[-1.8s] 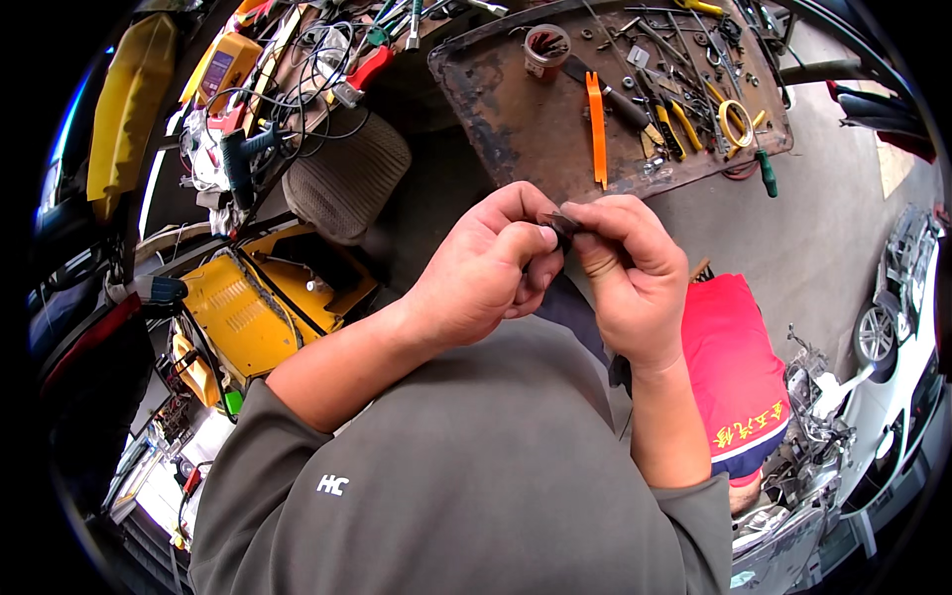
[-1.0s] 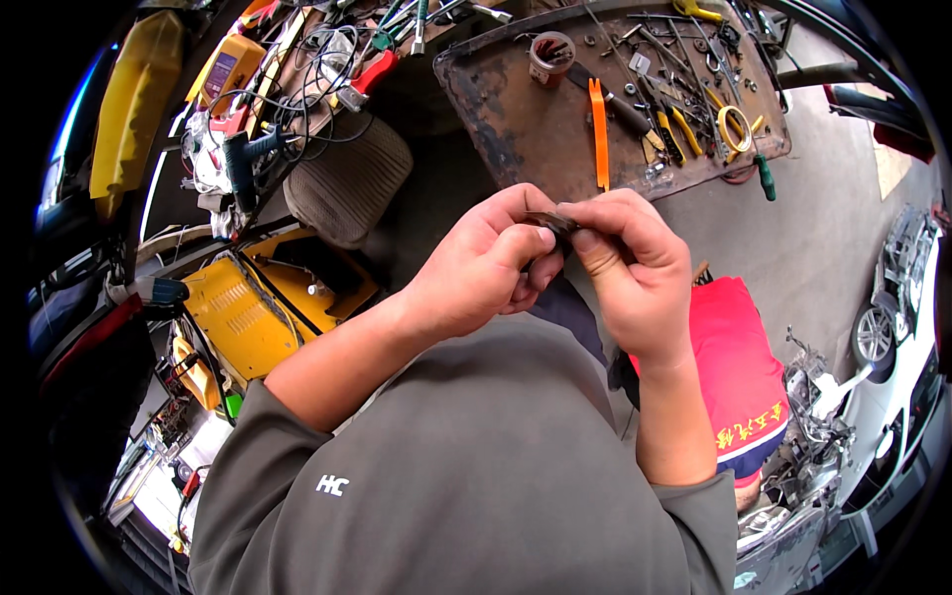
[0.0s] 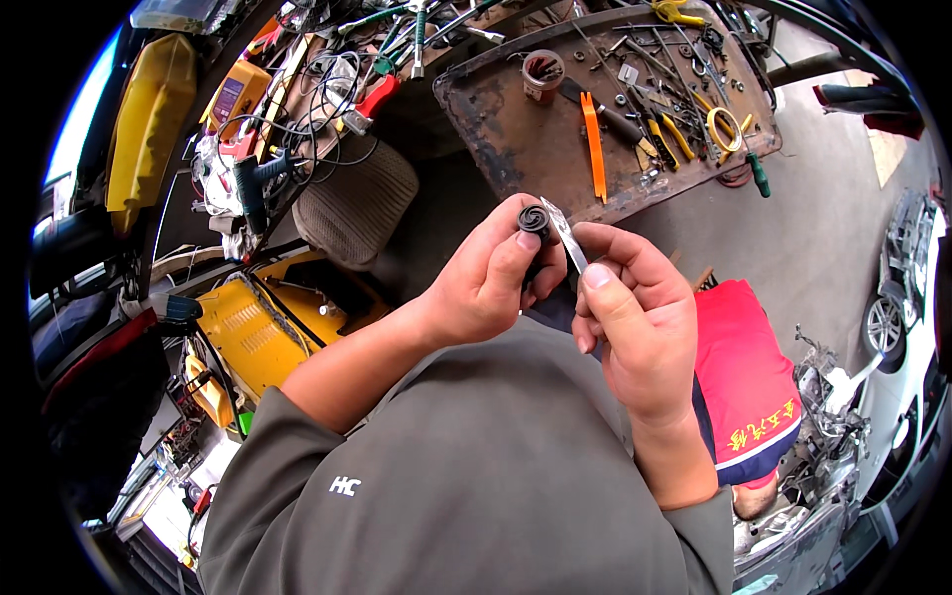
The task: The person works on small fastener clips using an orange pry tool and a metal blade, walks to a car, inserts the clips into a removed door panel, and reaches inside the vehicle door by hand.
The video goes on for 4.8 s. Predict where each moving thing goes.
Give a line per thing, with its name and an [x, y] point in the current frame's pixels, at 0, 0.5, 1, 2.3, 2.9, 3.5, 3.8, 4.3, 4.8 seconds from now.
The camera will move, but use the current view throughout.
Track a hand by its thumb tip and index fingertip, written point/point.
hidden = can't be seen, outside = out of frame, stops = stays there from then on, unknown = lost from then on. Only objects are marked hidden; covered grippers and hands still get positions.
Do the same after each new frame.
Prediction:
thin metal blade: [570, 242] [552, 265] [549, 256] [559, 280] [541, 253] [535, 261] [529, 262] [532, 251] [592, 243]
black fastener clip: [533, 222] [518, 231] [514, 226] [537, 250] [542, 273] [541, 291] [538, 294] [526, 262] [499, 224]
left hand: [534, 231]/[552, 246] [521, 240]/[530, 237] [518, 233]/[526, 232] [533, 251]/[538, 265] [533, 285]/[549, 279] [530, 301]/[533, 292] [519, 307]/[526, 295] [536, 291]/[539, 281] [491, 218]/[515, 255]
right hand: [594, 268]/[578, 230] [565, 300]/[562, 248] [560, 296]/[560, 245] [571, 310]/[561, 267] [559, 308]/[550, 254] [551, 318]/[542, 254] [544, 320]/[537, 253] [536, 296]/[542, 221] [572, 257]/[571, 245]

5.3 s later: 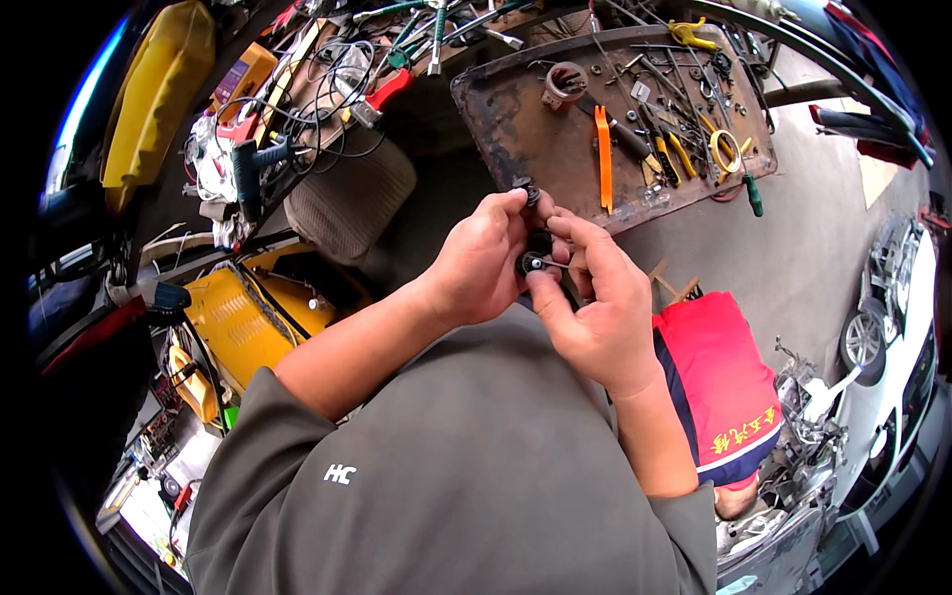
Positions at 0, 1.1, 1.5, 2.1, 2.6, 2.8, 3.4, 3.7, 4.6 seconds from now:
thin metal blade: [558, 265] [585, 192] [639, 189] hidden hidden hidden [568, 251] [578, 270] [570, 250]
black fastener clip: [525, 192] [493, 162] hidden hidden hidden hidden hidden hidden hidden
black fastener clip: [531, 263] [545, 190] [595, 170] [563, 224] [561, 233] [552, 240] [549, 244] [553, 243] [560, 242]
left hand: [516, 191]/[545, 213] [487, 172]/[516, 149] [583, 180]/[589, 190] [554, 232]/[556, 222] [552, 247]/[556, 227] [550, 245]/[552, 230] [548, 249]/[549, 236] [550, 249]/[550, 237] [560, 250]/[560, 241]
right hand: [544, 280]/[558, 230] [552, 203]/[543, 167] [584, 193]/[597, 161] [571, 230]/[580, 208] [565, 238]/[569, 235] [557, 242]/[562, 237] [570, 262]/[570, 250] [578, 272]/[575, 266] [572, 260]/[577, 249]

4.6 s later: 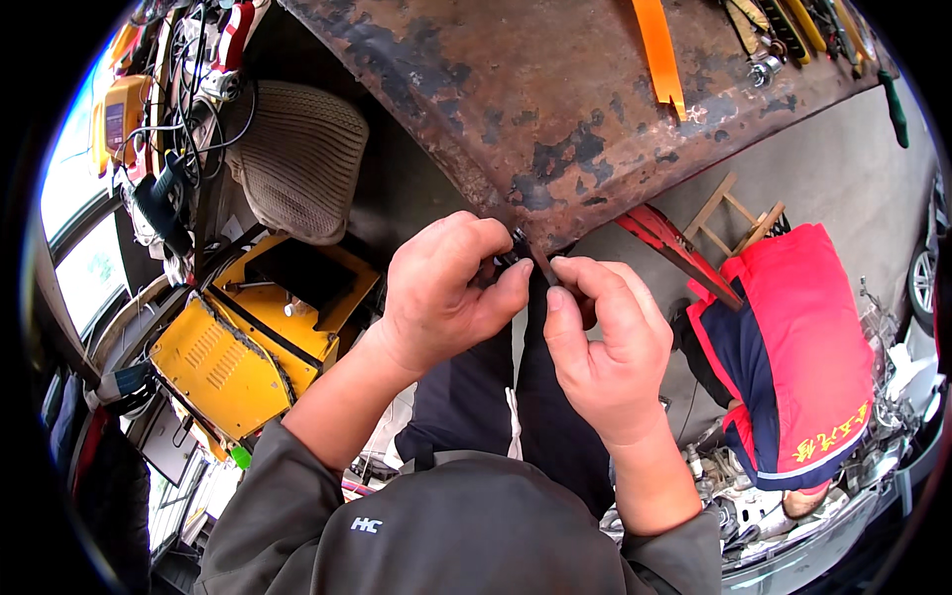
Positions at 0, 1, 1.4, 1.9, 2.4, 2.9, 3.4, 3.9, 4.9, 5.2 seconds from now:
thin metal blade: [544, 268] [519, 243] [520, 239] [524, 236] [512, 223] [501, 229] [511, 244] [502, 232] [506, 258] [499, 260]
black fastener clip: [513, 247] [506, 247] [505, 242] [509, 240] [502, 236] [494, 242] [498, 251] [493, 246] [489, 257] [488, 265]
left hand: [521, 266]/[508, 249] [506, 262]/[500, 235] [510, 259]/[498, 229] [509, 265]/[502, 230] [500, 264]/[495, 222] [499, 268]/[489, 231] [506, 274]/[489, 239] [495, 270]/[488, 232] [508, 275]/[479, 240] [501, 284]/[481, 253]
right hand: [555, 297]/[563, 265] [547, 288]/[535, 249] [548, 285]/[533, 244] [555, 278]/[541, 250] [529, 260]/[522, 240] [527, 273]/[516, 234] [533, 285]/[522, 256] [521, 271]/[510, 242] [534, 298]/[523, 285] [518, 289]/[511, 283]

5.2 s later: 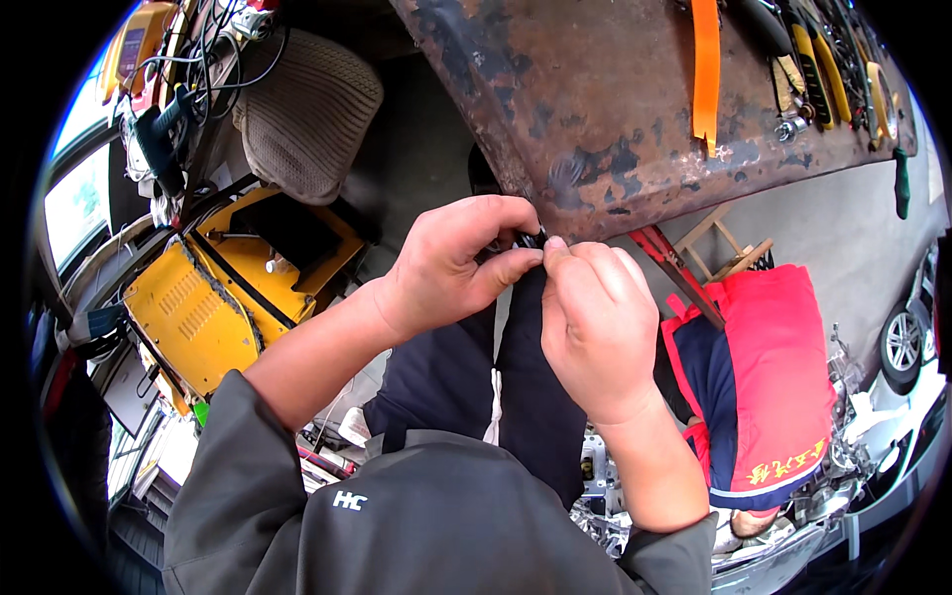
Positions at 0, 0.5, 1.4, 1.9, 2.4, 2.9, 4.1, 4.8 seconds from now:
thin metal blade: [543, 237] [606, 251] [498, 252] [650, 222] hidden hidden [563, 242] [543, 229]
black fastener clip: hidden hidden [463, 20] outside hidden hidden hidden hidden
black fastener clip: [530, 239] [488, 255] outside outside hidden hidden hidden hidden
black fastener clip: hidden hidden [477, 51] [575, 57] [624, 286] [540, 283] [521, 223] [524, 222]
left hand: [538, 260]/[525, 227] [493, 280]/[476, 233] outside outside [590, 311]/[603, 268] [530, 309]/[511, 286] [520, 238]/[489, 232] [523, 233]/[486, 237]
right hand: [555, 268]/[554, 261] [602, 299]/[621, 236] [470, 219]/[493, 175] [576, 170]/[609, 133] [726, 300]/[708, 278] [620, 277]/[600, 267] [557, 279]/[577, 238] [551, 287]/[549, 231]

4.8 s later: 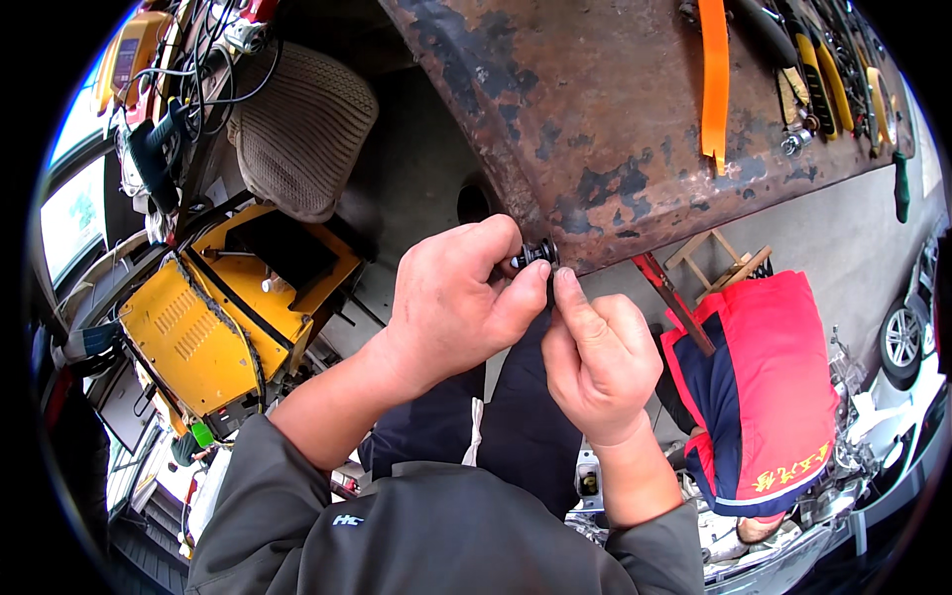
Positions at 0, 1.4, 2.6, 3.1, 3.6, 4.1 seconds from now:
thin metal blade: [555, 263] [550, 264] [546, 291] [573, 364] hidden hidden
black fastener clip: [535, 256] [533, 256] [529, 280] [552, 337] hidden hidden
left hand: [534, 267]/[495, 272] [529, 271]/[495, 269] [524, 294]/[490, 297] [540, 360]/[506, 352] [523, 369]/[517, 417] [473, 331]/[447, 382]
right hand: [562, 321]/[563, 267] [563, 320]/[558, 280] [560, 345]/[551, 319] [589, 409]/[581, 394] [576, 433]/[560, 422] [506, 395]/[488, 371]

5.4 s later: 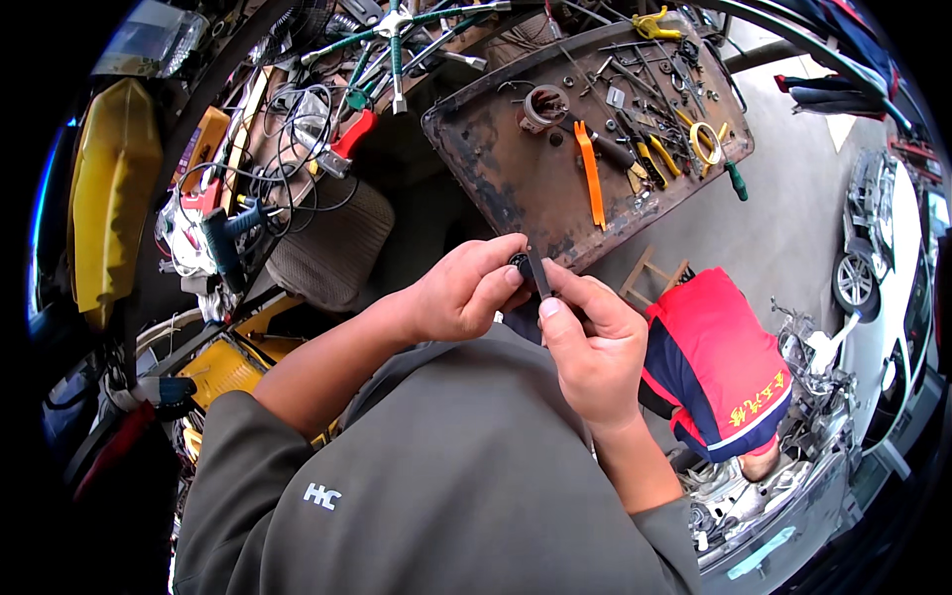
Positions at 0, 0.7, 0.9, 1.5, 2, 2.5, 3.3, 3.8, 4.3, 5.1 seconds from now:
thin metal blade: [540, 275] [533, 300] [533, 318] [537, 370] [575, 386] [591, 370] [589, 351] [595, 348] [592, 351] [542, 349]
black fastener clip: [521, 268] [522, 309] [522, 327] [530, 378] [566, 393] [579, 380] [581, 363] [586, 367] [585, 367] [542, 365]
left hand: [523, 275]/[520, 281] [511, 314]/[524, 310] [512, 337]/[523, 337] [530, 402]/[551, 380] [568, 419]/[582, 394] [578, 406]/[598, 380] [572, 376]/[601, 367] [579, 378]/[604, 361] [582, 381]/[606, 368] [539, 382]/[565, 367]
right hand: [549, 305]/[544, 267] [550, 337]/[545, 297] [552, 353]/[541, 317] [569, 397]/[551, 373] [600, 410]/[583, 389] [611, 396]/[594, 376] [615, 374]/[592, 351] [620, 379]/[599, 350] [610, 383]/[592, 352] [564, 380]/[545, 356]

